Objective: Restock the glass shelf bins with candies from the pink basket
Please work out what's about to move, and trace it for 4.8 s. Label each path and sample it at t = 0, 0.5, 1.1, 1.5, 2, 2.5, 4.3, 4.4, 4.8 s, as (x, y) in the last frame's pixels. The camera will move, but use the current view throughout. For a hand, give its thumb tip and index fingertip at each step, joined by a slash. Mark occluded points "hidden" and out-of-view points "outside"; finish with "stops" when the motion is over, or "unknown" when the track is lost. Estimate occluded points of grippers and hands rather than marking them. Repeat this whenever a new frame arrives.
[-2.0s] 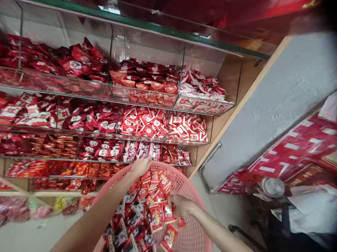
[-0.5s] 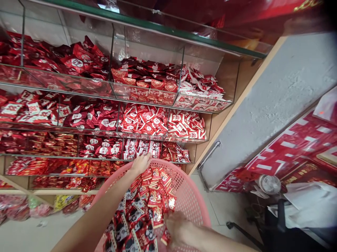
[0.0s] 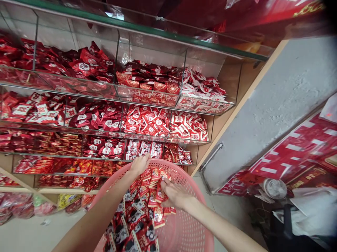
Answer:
right hand: (165, 208)/(163, 190) (168, 216)/(169, 209) (172, 233)/(165, 219) (166, 219)/(170, 210) (169, 204)/(167, 201) (172, 192)/(175, 197) (168, 194)/(169, 194) (168, 203)/(167, 192) (170, 209)/(165, 191)

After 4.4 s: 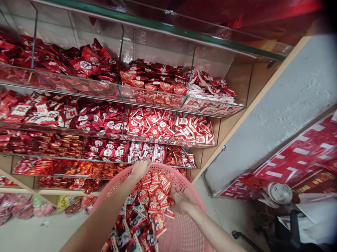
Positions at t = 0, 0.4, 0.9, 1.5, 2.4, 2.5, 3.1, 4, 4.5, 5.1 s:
pink plastic basket: (152, 218) (152, 220) (152, 219) (152, 214) (153, 222) (153, 222) (153, 224) (153, 222) (152, 211) (151, 203)
right hand: (172, 209)/(170, 197) (174, 216)/(168, 196) (166, 186)/(169, 182) (158, 175)/(160, 174) unknown

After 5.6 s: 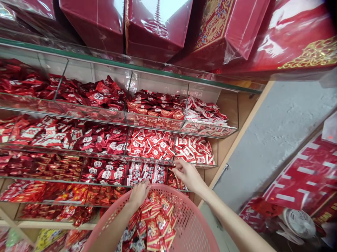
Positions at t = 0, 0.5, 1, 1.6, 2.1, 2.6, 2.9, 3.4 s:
pink plastic basket: (151, 230) (151, 226) (151, 226) (151, 232) (151, 233) (151, 234) (154, 250) outside
red and white candy packet: hidden hidden hidden hidden hidden (165, 146) (171, 147) outside
right hand: (173, 170)/(172, 167) (172, 152)/(171, 154) (174, 150)/(174, 153) (170, 147)/(170, 146) (162, 153)/(165, 147) (163, 150)/(167, 145) (167, 153)/(171, 147) outside/(179, 248)

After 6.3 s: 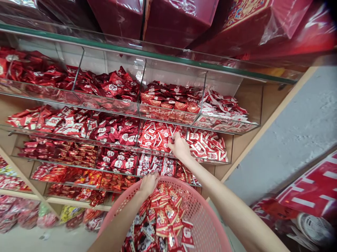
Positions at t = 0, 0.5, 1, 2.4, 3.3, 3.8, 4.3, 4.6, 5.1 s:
pink plastic basket: (165, 226) (163, 228) (164, 233) outside outside outside outside outside outside
red and white candy packet: (174, 137) (186, 140) (185, 197) (190, 237) (188, 239) (190, 241) hidden hidden hidden
right hand: (171, 144)/(174, 139) (179, 144)/(182, 132) (188, 199)/(186, 193) (200, 245)/(188, 237) (197, 241)/(188, 230) (188, 232)/(186, 225) (168, 245)/(174, 245) (170, 242)/(174, 244) (168, 236)/(177, 243)

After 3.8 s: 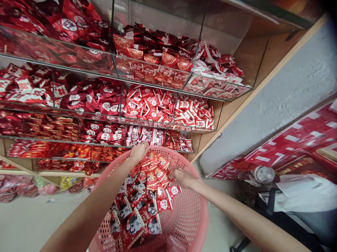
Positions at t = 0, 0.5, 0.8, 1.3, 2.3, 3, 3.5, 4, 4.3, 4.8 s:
pink plastic basket: (149, 205) (150, 205) (150, 205) (150, 203) (151, 206) (148, 184) (149, 170) (150, 168) (150, 169) (148, 174)
right hand: (173, 184)/(171, 180) (156, 195)/(161, 194) (158, 193)/(161, 193) (156, 189)/(163, 192) (151, 178)/(157, 182) (169, 191)/(165, 192) (171, 165)/(169, 166) (207, 118)/(206, 118) (206, 116)/(209, 112) (208, 111)/(207, 111)

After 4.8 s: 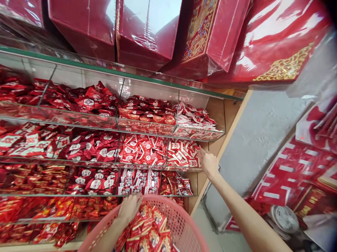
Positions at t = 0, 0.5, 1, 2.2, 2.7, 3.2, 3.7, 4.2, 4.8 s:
pink plastic basket: (143, 235) (142, 248) outside (144, 249) (144, 248) (144, 250) outside outside outside
red and white candy packet: hidden hidden hidden hidden hidden hidden hidden (151, 151) (162, 225)
right hand: (199, 151)/(199, 151) (207, 156)/(202, 156) (174, 238)/(178, 246) (197, 149)/(200, 150) (191, 152)/(193, 148) (149, 147)/(143, 144) (152, 148)/(150, 146) (151, 152)/(149, 148) (160, 225)/(163, 226)

